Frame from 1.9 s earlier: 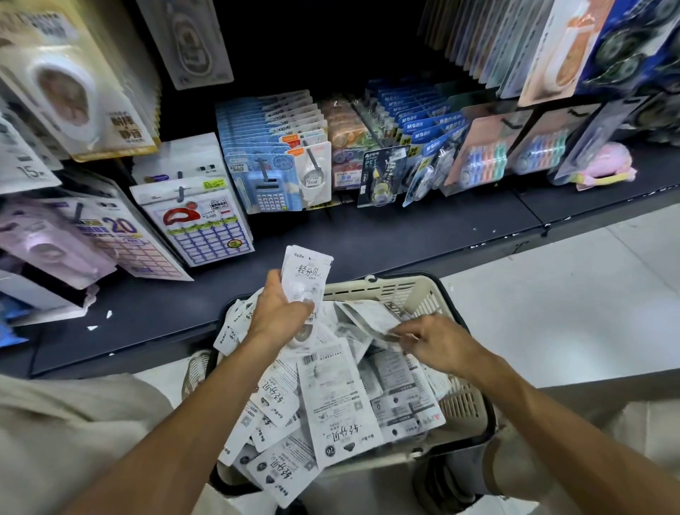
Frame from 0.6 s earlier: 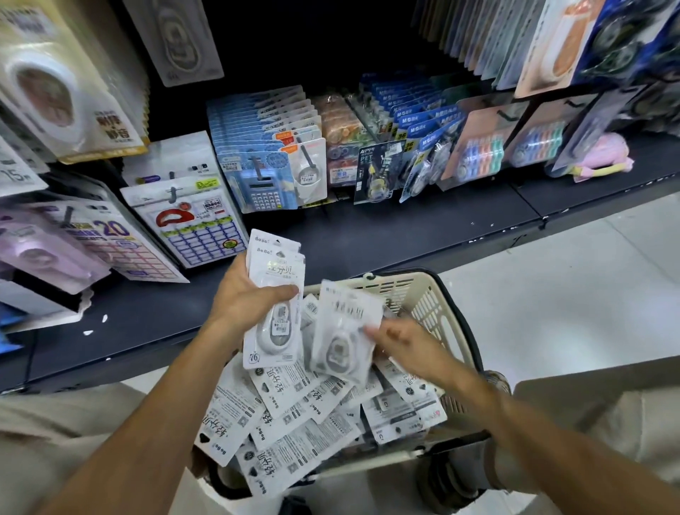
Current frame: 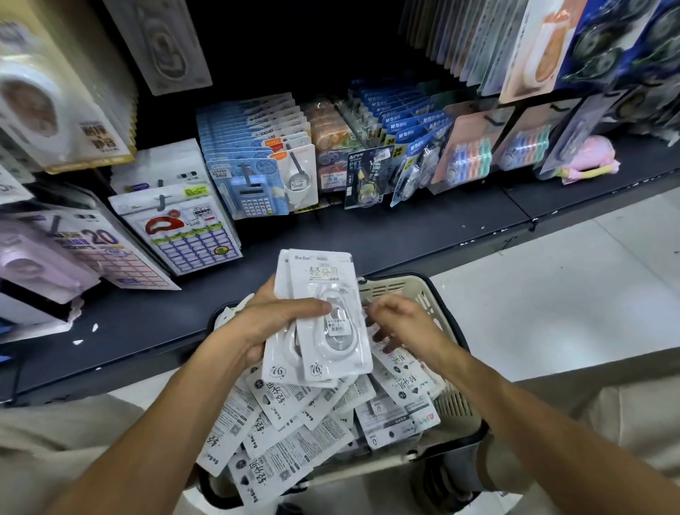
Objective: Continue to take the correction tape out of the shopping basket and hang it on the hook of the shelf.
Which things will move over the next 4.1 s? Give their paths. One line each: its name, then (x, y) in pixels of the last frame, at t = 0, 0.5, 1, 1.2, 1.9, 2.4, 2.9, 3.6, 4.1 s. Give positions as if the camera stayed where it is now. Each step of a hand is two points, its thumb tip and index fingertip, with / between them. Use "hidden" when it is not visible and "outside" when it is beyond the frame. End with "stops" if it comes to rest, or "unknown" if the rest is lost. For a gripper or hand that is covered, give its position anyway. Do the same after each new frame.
white correction tape pack: hidden (381, 307) (354, 343) (343, 286) (131, 69) (109, 50) (138, 36) hidden hidden
white correction tape pack: (331, 316) (292, 309) (320, 291) (286, 290) outside outside outside (112, 44) (101, 43)
white correction tape pack: (284, 329) (261, 309) (288, 354) (240, 333) outside outside outside outside outside
left hand: (331, 317)/(316, 284) (308, 309)/(280, 269) (339, 322)/(333, 288) (321, 282)/(302, 253) outside outside outside outside outside
right hand: (364, 314)/(356, 315) (397, 287)/(401, 291) (354, 262)/(377, 247) (344, 268)/(351, 260) (158, 86)/(150, 76) (147, 65)/(151, 7) (162, 70)/(165, 43) (156, 71)/(165, 41) (137, 56)/(125, 24)

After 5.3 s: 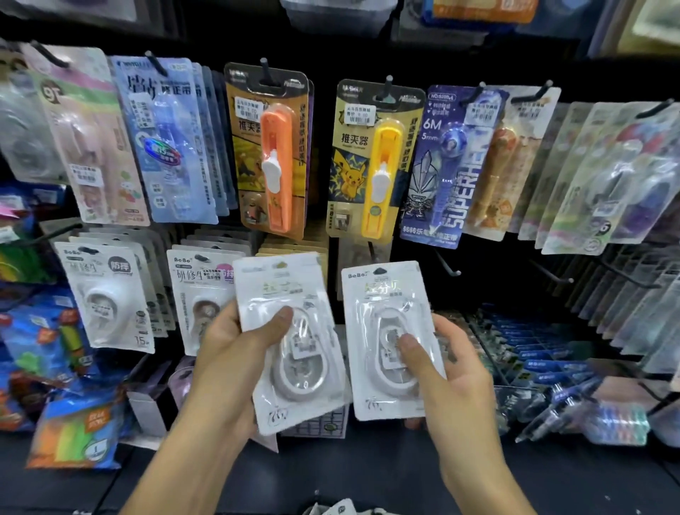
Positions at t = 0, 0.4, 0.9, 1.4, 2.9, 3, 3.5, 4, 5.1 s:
white correction tape pack: (391, 340) (372, 291) hidden hidden hidden hidden hidden hidden hidden
white correction tape pack: (292, 340) (299, 338) (344, 325) (389, 323) hidden hidden hidden hidden hidden
white correction tape pack: hidden hidden (292, 341) (297, 324) (344, 318) (362, 322) (373, 293) (366, 286) (366, 286)
left hand: (290, 314)/(284, 292) (298, 312)/(290, 289) (326, 300)/(318, 291) (288, 299)/(291, 284) (329, 294)/(338, 286) (334, 313)/(315, 288) (329, 338)/(305, 284) outside outside
right hand: (403, 333)/(415, 315) (382, 284)/(390, 284) (350, 340)/(360, 333) (396, 323)/(407, 316) (331, 358)/(343, 316) (351, 349)/(374, 309) (373, 315)/(382, 280) outside outside

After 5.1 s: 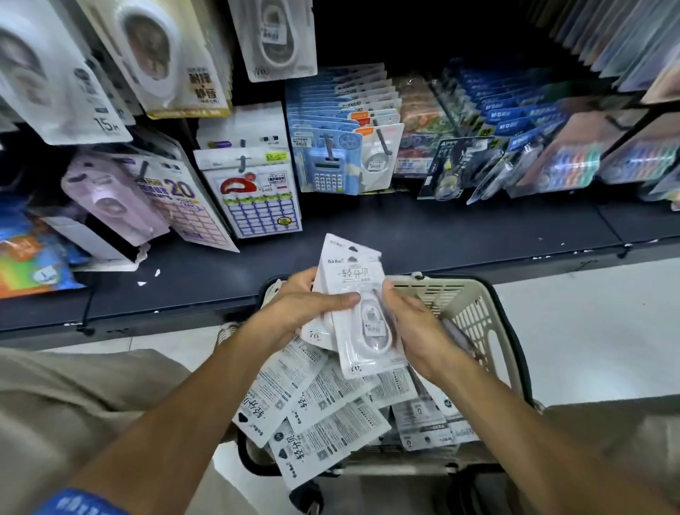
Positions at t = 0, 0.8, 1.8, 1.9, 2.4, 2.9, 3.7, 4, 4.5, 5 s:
white correction tape pack: hidden hidden hidden hidden hidden hidden (360, 316) (368, 301) (350, 267) (312, 261)
white correction tape pack: hidden hidden hidden hidden (261, 292) (283, 305) (284, 297) (275, 283) (285, 290) (272, 300)
white correction tape pack: hidden hidden (356, 273) (357, 270) (319, 270) (328, 309) hidden hidden hidden hidden
bunch of white correction tape packs: (356, 310) (338, 286) (225, 259) (242, 269) hidden hidden hidden hidden hidden hidden
left hand: (361, 302)/(351, 278) (313, 273)/(316, 281) (252, 263)/(232, 246) (270, 277)/(256, 263) (278, 264)/(284, 275) (294, 294)/(296, 287) (299, 295)/(285, 274) (293, 281)/(270, 260) (298, 282)/(281, 266) (297, 271)/(298, 256)
right hand: (377, 290)/(359, 295) (360, 316)/(352, 304) (379, 291)/(368, 299) (374, 287)/(360, 293) (347, 279)/(339, 295) (357, 292)/(352, 289) (385, 342)/(378, 303) (398, 308)/(397, 319) (377, 277)/(363, 283) (341, 275)/(329, 291)

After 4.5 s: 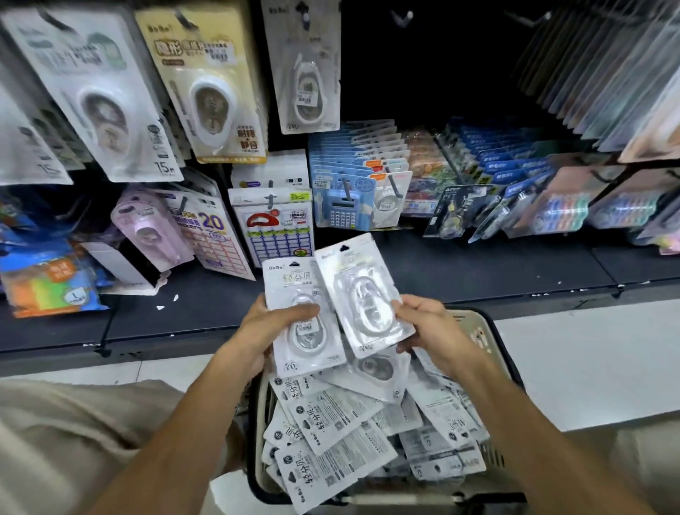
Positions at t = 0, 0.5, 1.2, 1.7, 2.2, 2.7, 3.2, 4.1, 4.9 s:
white correction tape pack: hidden hidden hidden (370, 365) (355, 375) (349, 113) (306, 79) hidden hidden
white correction tape pack: (372, 374) (372, 374) (322, 312) (305, 292) (301, 218) (175, 64) (151, 69) (315, 71) (277, 14)
white correction tape pack: (363, 296) (330, 290) (318, 364) (296, 349) (288, 301) (197, 195) (154, 193) (165, 124) (212, 119)
left hand: (316, 308)/(299, 294) (318, 298)/(316, 285) (333, 318)/(330, 299) (310, 296)/(305, 276) (307, 224)/(297, 194) (212, 95)/(206, 59) (194, 112)/(154, 43) (188, 119)/(186, 68) (254, 106)/(214, 74)
right hand: (388, 306)/(376, 312) (356, 303)/(345, 318) (340, 303)/(333, 286) (371, 366)/(388, 331) (373, 399)/(377, 358) (354, 146)/(355, 129) (307, 98)/(322, 89) (332, 92)/(357, 35) (223, 150)/(248, 106)

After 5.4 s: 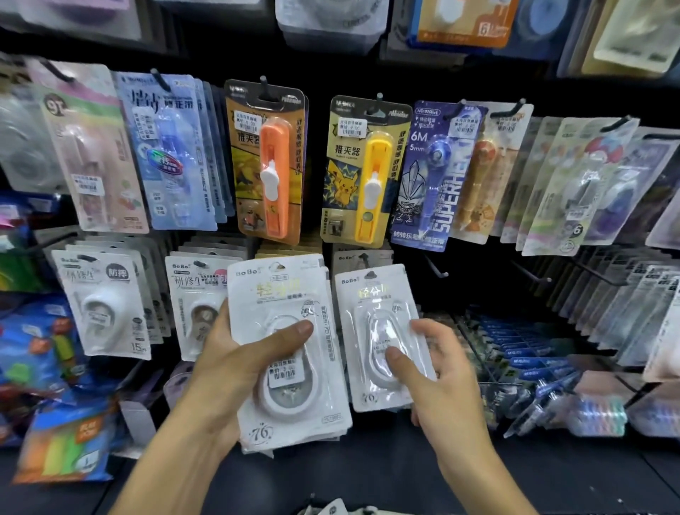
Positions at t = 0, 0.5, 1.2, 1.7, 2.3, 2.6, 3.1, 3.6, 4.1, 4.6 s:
white correction tape pack: (385, 338) (369, 286) hidden hidden hidden hidden hidden hidden hidden hidden
white correction tape pack: (287, 350) (325, 344) (366, 302) hidden hidden hidden hidden hidden hidden hidden
white correction tape pack: hidden hidden (304, 347) (379, 328) (363, 300) hidden hidden hidden hidden hidden
white correction tape pack: hidden hidden hidden (301, 336) (294, 337) (341, 336) (362, 306) (356, 300) stops
bunch of white correction tape packs: hidden hidden hidden hidden hidden hidden hidden hidden outside (325, 489)
left hand: (314, 347)/(290, 299) (343, 344)/(316, 307) (317, 331)/(288, 298) (301, 319)/(293, 296) (292, 321)/(284, 300) (334, 325)/(335, 297) (321, 343)/(318, 312) outside outside/(374, 512) (329, 490)/(328, 469)
right hand: (388, 340)/(406, 318) (331, 369)/(348, 335) (369, 331)/(382, 303) (392, 329)/(410, 312) (366, 323)/(376, 310) (345, 351)/(366, 319) (368, 339)/(375, 298) outside outside outside

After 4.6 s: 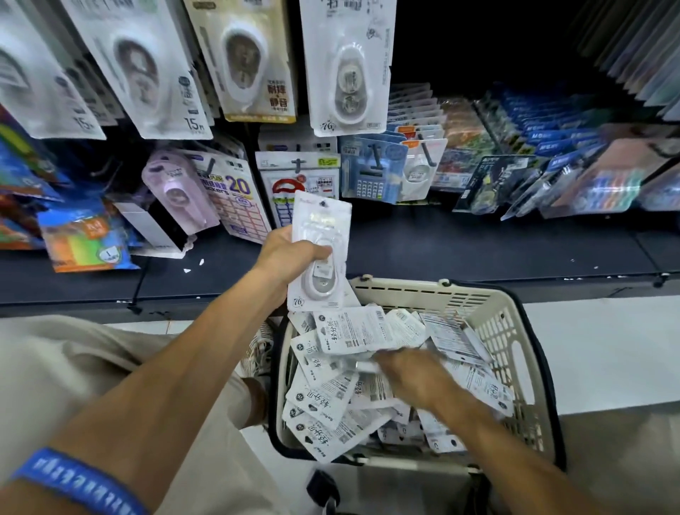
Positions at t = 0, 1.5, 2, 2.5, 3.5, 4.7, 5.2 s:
bunch of white correction tape packs: (319, 253) (339, 278) (305, 262) (328, 276) (332, 206) (379, 211) (367, 88)
white correction tape pack: hidden hidden (409, 302) (367, 244) (355, 177) hidden hidden
white correction tape pack: hidden hidden hidden hidden (414, 220) (323, 153) outside
white correction tape pack: hidden hidden hidden hidden hidden (388, 289) (456, 36)
left hand: (323, 254)/(320, 237) (350, 266)/(334, 250) (323, 255)/(298, 230) (355, 217)/(348, 229) (375, 190)/(336, 146) (357, 181)/(345, 150) (356, 0)/outside
right hand: (383, 366)/(380, 364) (377, 316)/(368, 303) (427, 290)/(417, 295) (389, 247)/(392, 268) (436, 185)/(427, 196) (391, 299)/(384, 299) (470, 70)/(476, 60)

